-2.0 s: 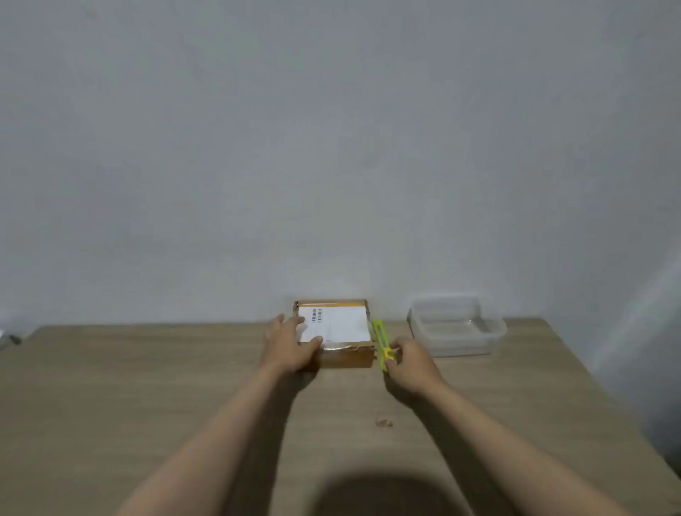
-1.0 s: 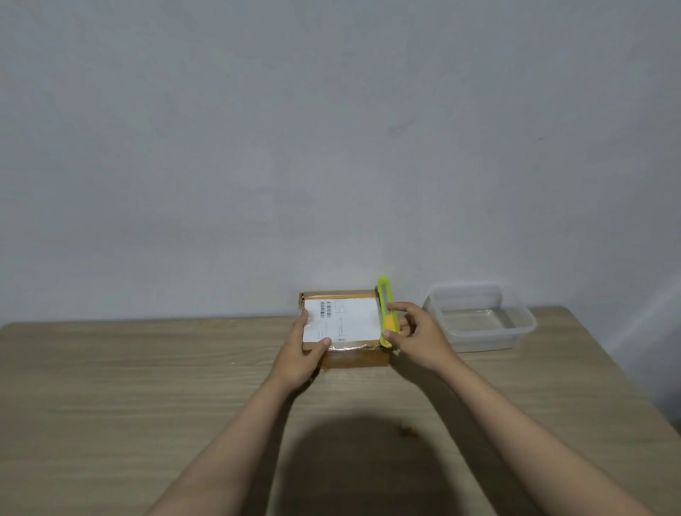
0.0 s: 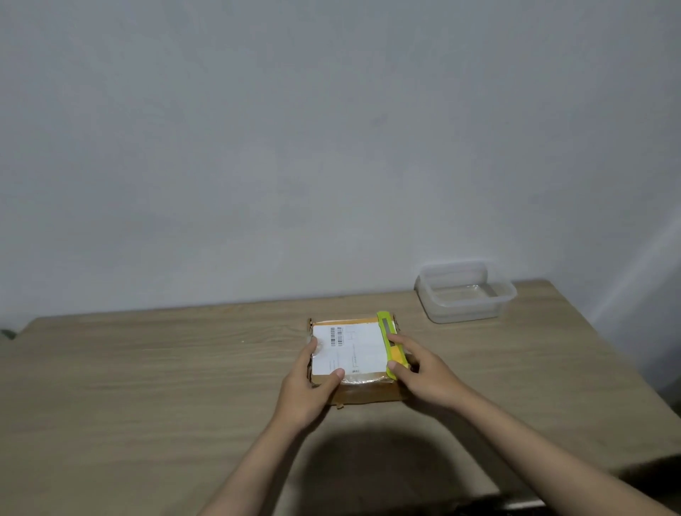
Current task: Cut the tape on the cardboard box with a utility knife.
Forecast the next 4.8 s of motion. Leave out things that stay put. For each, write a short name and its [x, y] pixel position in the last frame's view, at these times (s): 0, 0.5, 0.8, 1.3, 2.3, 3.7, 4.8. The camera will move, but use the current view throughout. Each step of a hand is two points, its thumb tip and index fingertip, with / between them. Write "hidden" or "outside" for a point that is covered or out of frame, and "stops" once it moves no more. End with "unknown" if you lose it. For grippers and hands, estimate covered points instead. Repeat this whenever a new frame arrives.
cardboard box with white label: [354, 359] [364, 406] [365, 406] [366, 406] [367, 407] [382, 422] [409, 426]
green and yellow utility knife: [392, 344] [419, 398] [441, 393] [453, 396] [445, 409] [470, 423] [485, 430]
left hand: [339, 373]/[317, 339] [346, 432]/[322, 389] [345, 432]/[322, 389] [345, 430]/[320, 388] [352, 437]/[321, 388] [345, 443]/[344, 385] [422, 482]/[373, 399]
right hand: [389, 363]/[385, 334] [427, 430]/[412, 391] [448, 421]/[433, 385] [460, 410]/[447, 383] [455, 421]/[441, 409] [478, 435]/[462, 408] [494, 442]/[479, 412]

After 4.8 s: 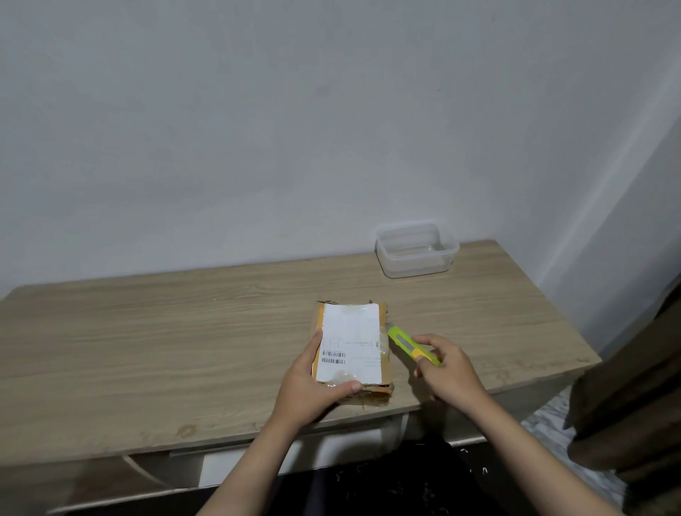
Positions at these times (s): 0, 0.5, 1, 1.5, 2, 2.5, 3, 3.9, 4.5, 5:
cardboard box with white label: [352, 349] [353, 350] [354, 350] [353, 352] [355, 357] [333, 348] [339, 351] stops
green and yellow utility knife: [414, 348] [416, 349] [419, 367] [431, 370] [439, 375] [414, 361] [404, 351] [394, 342] [395, 341] [399, 360]
left hand: [359, 389]/[324, 332] [362, 387]/[323, 330] [362, 386]/[324, 330] [359, 390]/[330, 338] [335, 342]/[344, 314] [316, 354]/[288, 334] [337, 372]/[310, 324] [344, 381]/[312, 327] stops
right hand: [420, 356]/[410, 335] [424, 355]/[410, 340] [424, 373]/[412, 355] [439, 382]/[424, 360] [443, 387]/[431, 362] [420, 374]/[408, 352] [409, 363]/[397, 339] [402, 355]/[393, 347] [403, 354]/[397, 350] [410, 369]/[402, 364]

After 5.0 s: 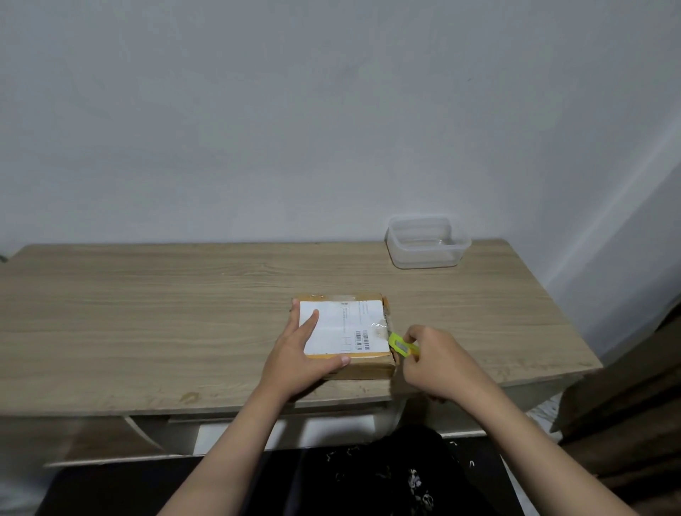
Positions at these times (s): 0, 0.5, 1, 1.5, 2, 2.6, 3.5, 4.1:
cardboard box with white label: [344, 335] [344, 336] [341, 330] [333, 311] [330, 325] [324, 306] [305, 296] [305, 297]
green and yellow utility knife: [405, 347] [437, 341] [432, 318] [422, 324] [400, 323] [408, 331] [369, 254] [371, 258]
left hand: [349, 361]/[318, 308] [348, 361]/[317, 308] [335, 353]/[314, 314] [381, 331]/[326, 312] [296, 352]/[299, 321] [338, 330]/[288, 301] [282, 318]/[268, 296] [282, 318]/[268, 298]
right hand: [416, 356]/[408, 351] [446, 347]/[432, 337] [442, 334]/[433, 310] [424, 334]/[419, 308] [404, 334]/[398, 309] [405, 333]/[409, 312] [364, 266]/[367, 257] [346, 296]/[347, 282]

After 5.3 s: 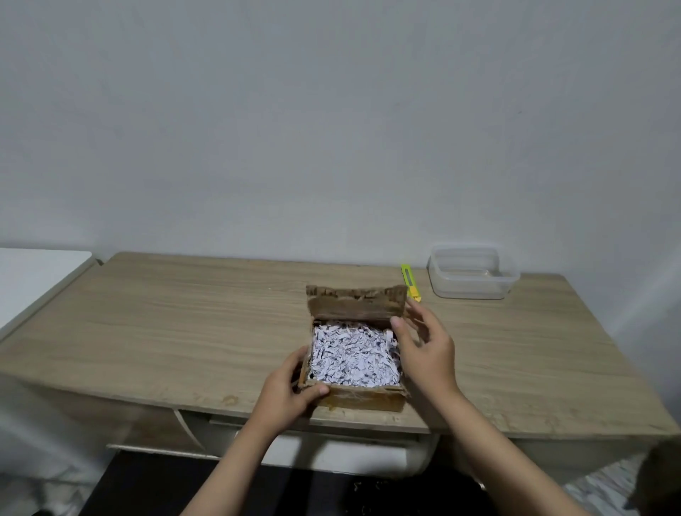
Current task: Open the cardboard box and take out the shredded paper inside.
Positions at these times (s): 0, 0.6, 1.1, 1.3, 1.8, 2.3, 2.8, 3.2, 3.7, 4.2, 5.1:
white shredded paper: [355, 355] [355, 355] [355, 354] [358, 353] [354, 357] [355, 361] [351, 362] [354, 361] [355, 344] [355, 325] [492, 329]
left hand: [329, 392]/[312, 350] [329, 388]/[309, 344] [348, 354]/[328, 313] [352, 375]/[346, 320] [338, 384]/[347, 328] [333, 383]/[342, 343] [334, 381]/[338, 340] [337, 378]/[341, 339] [341, 369]/[346, 321] [336, 339]/[346, 293] [474, 343]/[481, 297]
right hand: [392, 322]/[405, 298] [380, 322]/[396, 291] [367, 343]/[375, 310] [356, 372]/[367, 322] [355, 385]/[361, 329] [362, 386]/[357, 334] [362, 387]/[361, 339] [361, 386]/[360, 337] [363, 375]/[360, 324] [364, 341]/[363, 296] [506, 347]/[495, 301]

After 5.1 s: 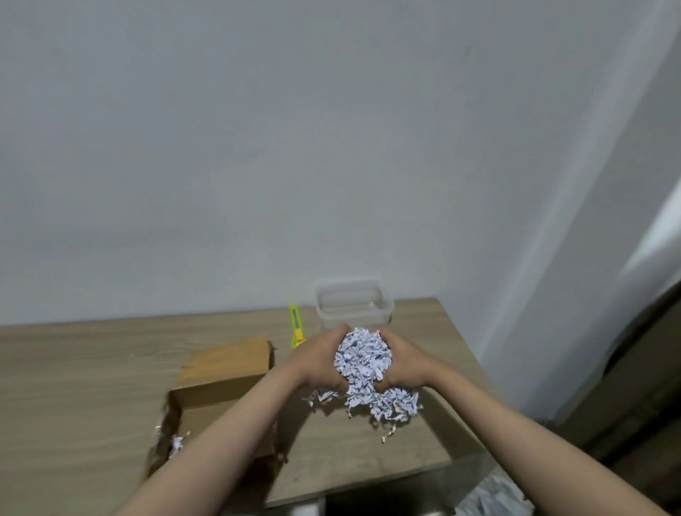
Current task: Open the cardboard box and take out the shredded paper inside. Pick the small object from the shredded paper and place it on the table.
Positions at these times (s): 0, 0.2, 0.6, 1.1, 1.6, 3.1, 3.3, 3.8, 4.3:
white shredded paper: [363, 370] [381, 384] [388, 385] [382, 385] [378, 386] [373, 389] stops
left hand: [347, 389]/[353, 339] [370, 398]/[373, 355] [375, 400]/[367, 340] [384, 387]/[384, 361] [369, 391]/[367, 368] [367, 397]/[361, 379] [373, 404]/[363, 373] [355, 402]/[352, 388] [354, 407]/[350, 391]
right hand: [375, 387]/[367, 340] [395, 400]/[386, 358] [403, 396]/[395, 343] [404, 398]/[396, 387] [412, 383]/[410, 379] [405, 400]/[399, 383] [410, 393]/[402, 377] [370, 390]/[366, 381] [374, 384]/[373, 376]

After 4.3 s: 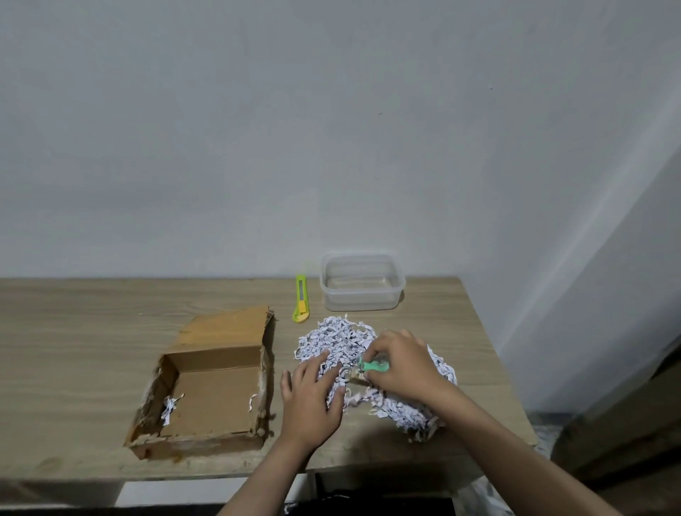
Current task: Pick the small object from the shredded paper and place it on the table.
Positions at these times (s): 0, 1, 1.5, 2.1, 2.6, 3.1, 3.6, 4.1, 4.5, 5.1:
mint bottle bundled with gold tube: [375, 369] [379, 350] [439, 323] [438, 316] stops
green tube bundled with gold stick: hidden hidden hidden hidden hidden [362, 339] [359, 344] [379, 302] [440, 293] [460, 312]
left hand: [342, 388]/[342, 371] [376, 389]/[338, 337] [367, 400]/[336, 350] [369, 397]/[338, 350] [371, 394]/[332, 338] [352, 357]/[353, 333] [343, 363]/[345, 343] [344, 364]/[345, 343] [344, 363]/[344, 339] [345, 362]/[344, 337]
right hand: [363, 368]/[364, 359] [383, 340]/[390, 331] [436, 303]/[439, 300] [429, 302]/[435, 301] [363, 337]/[358, 317] [371, 355]/[359, 349] [349, 330]/[348, 329] [389, 297]/[389, 284] [449, 301]/[460, 295] [464, 324]/[474, 324]

